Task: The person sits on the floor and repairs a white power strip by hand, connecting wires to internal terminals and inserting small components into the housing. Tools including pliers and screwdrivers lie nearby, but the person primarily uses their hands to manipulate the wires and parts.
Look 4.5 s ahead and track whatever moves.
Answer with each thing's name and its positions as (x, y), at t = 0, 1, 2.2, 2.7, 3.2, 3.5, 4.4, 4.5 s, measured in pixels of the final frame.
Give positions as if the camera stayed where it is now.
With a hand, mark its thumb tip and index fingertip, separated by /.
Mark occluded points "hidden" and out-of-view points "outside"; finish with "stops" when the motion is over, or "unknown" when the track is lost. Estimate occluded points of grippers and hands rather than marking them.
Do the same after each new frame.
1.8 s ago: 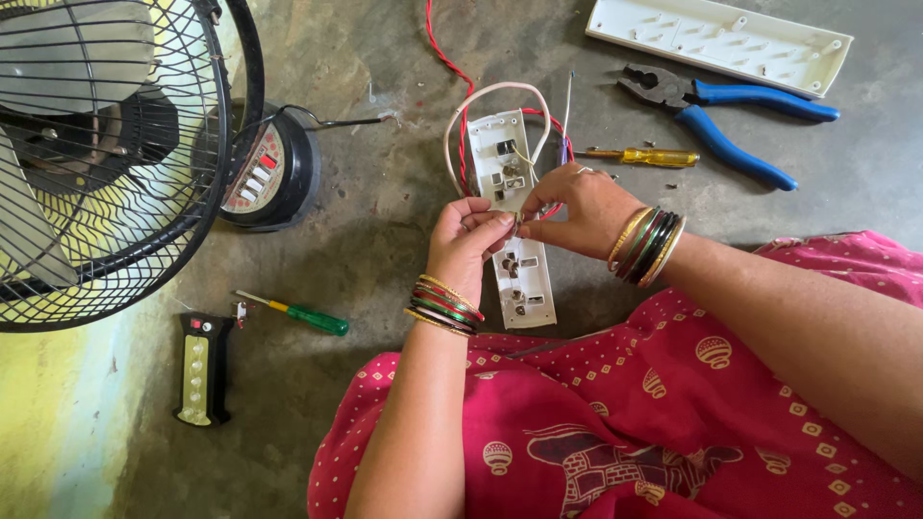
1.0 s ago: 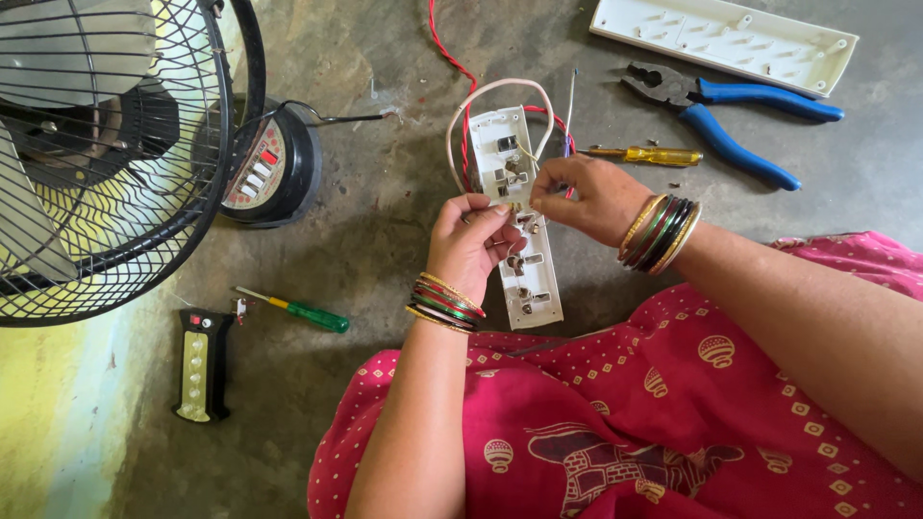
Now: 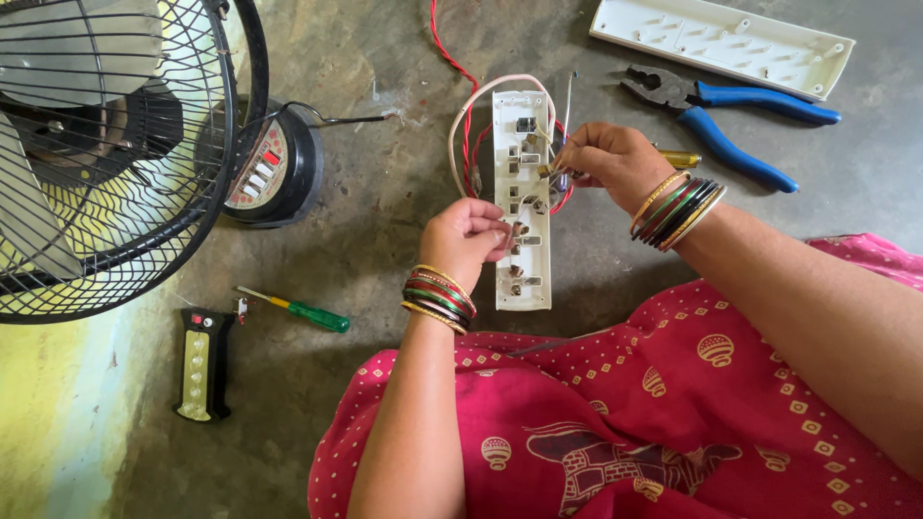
white power strip housing: (522, 200) (498, 206) (507, 198) (482, 153) (462, 190) (476, 192) (486, 209) (487, 210)
thin white wire with metal terminals: (545, 176) (525, 201) (532, 191) (540, 171) (531, 188) (535, 176) (528, 192) (526, 189)
left hand: (499, 231)/(500, 215) (470, 194)/(478, 207) (497, 228)/(486, 206) (468, 182)/(472, 174) (411, 177)/(471, 156) (457, 183)/(471, 160) (488, 193)/(475, 169) (490, 193)/(478, 171)
right hand: (568, 151)/(561, 161) (550, 227)/(539, 215) (535, 176)/(532, 186) (539, 214)/(518, 174) (535, 224)/(508, 200) (545, 165)/(531, 131) (540, 177)/(533, 165) (536, 179)/(529, 167)

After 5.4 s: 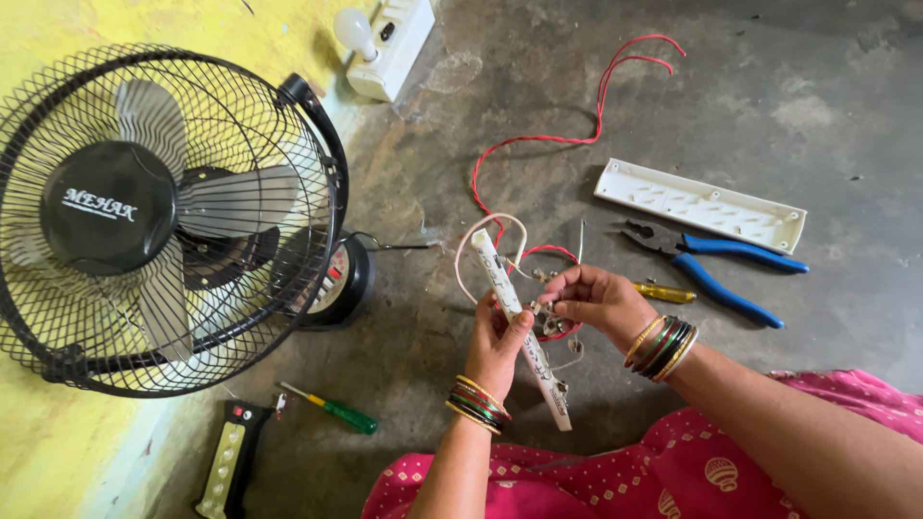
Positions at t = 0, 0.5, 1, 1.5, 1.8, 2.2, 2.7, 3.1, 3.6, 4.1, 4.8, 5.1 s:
white power strip housing: (521, 329) (523, 328) (526, 319) (529, 316) (533, 317) stops
left hand: (526, 316)/(509, 289) (530, 319)/(511, 287) (544, 341)/(527, 290) (550, 340)/(532, 290) (554, 346)/(534, 291) (565, 356)/(540, 293) (555, 348)/(530, 290) (555, 342)/(531, 290) (559, 344)/(534, 289) (564, 352)/(535, 289) stops

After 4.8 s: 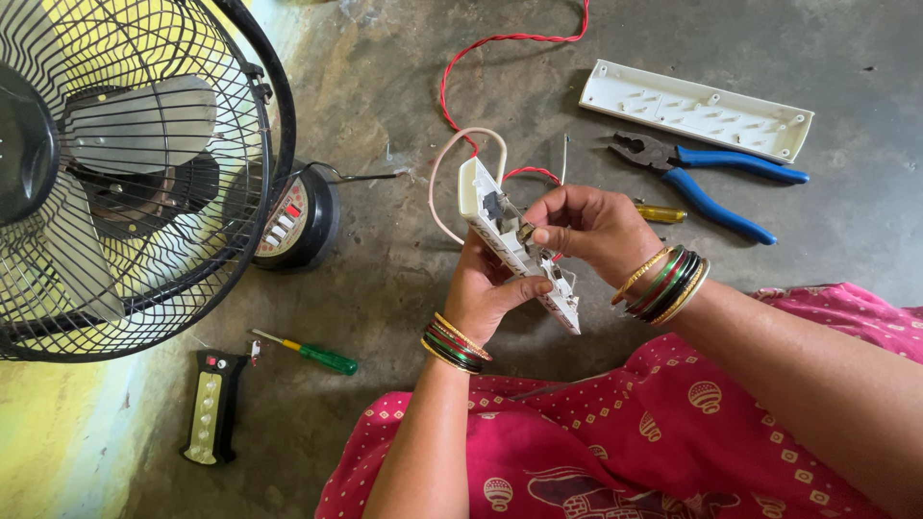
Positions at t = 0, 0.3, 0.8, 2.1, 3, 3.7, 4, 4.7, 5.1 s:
white power strip housing: (516, 245) (518, 245) (516, 244) (491, 239) (494, 252) (502, 252) stops
thin white wire with metal terminals: (529, 235) (529, 234) (526, 234) (533, 237) (543, 224) (521, 255) stops
left hand: (548, 284)/(518, 219) (546, 284)/(516, 220) (549, 283)/(518, 221) (485, 257)/(479, 204) (460, 235)/(513, 220) (473, 236)/(520, 224) (478, 238)/(508, 216) (491, 239)/(503, 203) (499, 239)/(505, 199)
right hand: (537, 236)/(531, 221) (537, 236)/(534, 222) (531, 233)/(529, 223) (544, 247)/(518, 219) (546, 229)/(541, 210) (535, 252)/(530, 238) (532, 258)/(531, 246) (530, 257)/(537, 243) (532, 264)/(541, 246)

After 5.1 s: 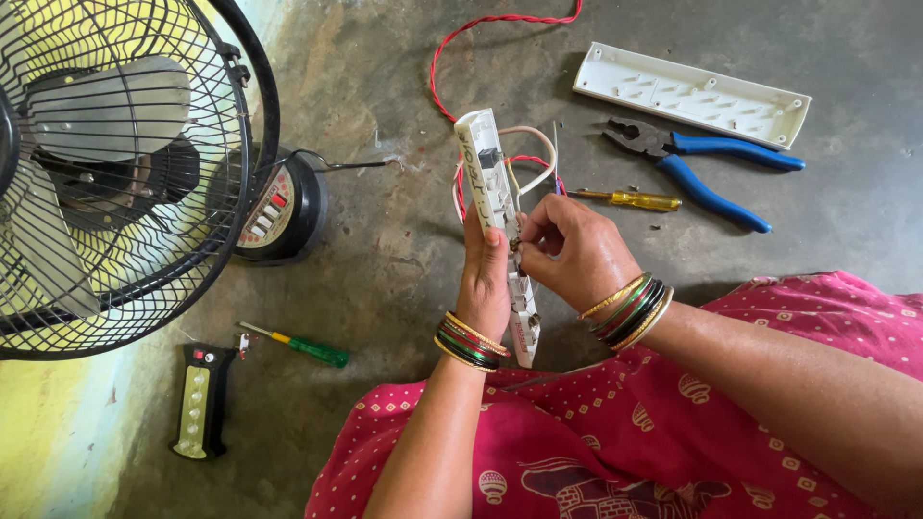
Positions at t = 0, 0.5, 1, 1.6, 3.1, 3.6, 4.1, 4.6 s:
white power strip housing: (499, 236) (501, 233) (509, 237) (488, 241) (483, 227) stops
left hand: (491, 229)/(498, 186) (496, 234)/(485, 182) (484, 231)/(507, 195) (430, 222)/(504, 199) (451, 220)/(475, 181) (451, 220)/(477, 184) (452, 215)/(472, 180) (474, 219)/(474, 177)
right hand: (526, 253)/(535, 235) (524, 249)/(536, 231) (526, 255)/(538, 214) (531, 215)/(540, 204) (516, 261)/(524, 236) (519, 263)/(514, 246) (521, 261)/(518, 233) (521, 254)/(521, 237)

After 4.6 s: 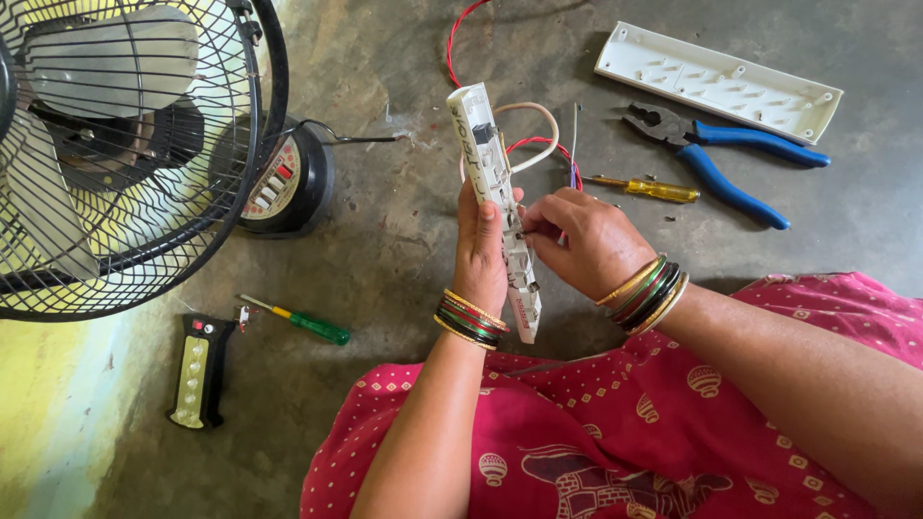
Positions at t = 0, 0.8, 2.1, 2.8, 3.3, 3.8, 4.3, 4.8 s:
white power strip housing: (498, 213) (500, 211) (474, 210) (506, 182) (500, 180) (499, 182) (503, 181) (515, 179)
thin white wire with metal terminals: (522, 231) (522, 222) (512, 230) (536, 202) (542, 195) (526, 230) stops
left hand: (486, 202)/(488, 161) (487, 200)/(480, 164) (410, 201)/(472, 158) (481, 207)/(518, 188) (477, 205)/(511, 184) (481, 202)/(504, 173) (485, 205)/(516, 180) (499, 209)/(519, 176)
right hand: (531, 242)/(532, 225) (536, 235)/(536, 220) (528, 257)/(524, 243) (543, 206)/(557, 203) (550, 206)/(564, 203) (536, 238)/(537, 211) (536, 241)/(541, 227) (537, 243)/(544, 233)

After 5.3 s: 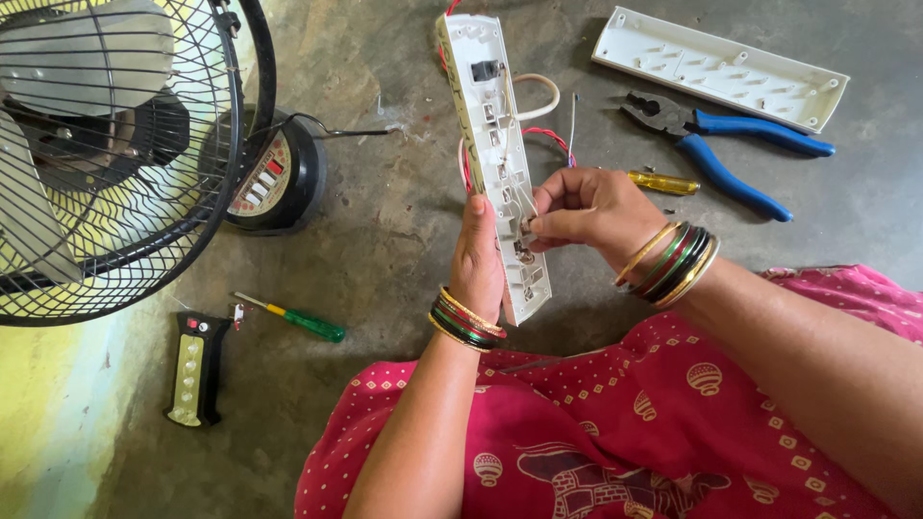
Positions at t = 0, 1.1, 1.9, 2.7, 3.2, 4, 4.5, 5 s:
thin white wire with metal terminals: (525, 222) (526, 227) (524, 219) (532, 209) (539, 212) (545, 204) (542, 205) (531, 211)
left hand: (473, 199)/(504, 173) (495, 202)/(506, 154) (482, 198)/(501, 162) (465, 194)/(513, 182) (473, 191)/(527, 188) (475, 193)/(507, 167) (476, 194)/(507, 165) (475, 191)/(512, 176)
right hand: (539, 225)/(540, 215) (534, 234)/(537, 217) (529, 221)/(541, 209) (554, 214)/(545, 195) (553, 208)/(546, 207) (559, 207)/(541, 201) (559, 207)/(545, 201) (540, 221)/(537, 201)

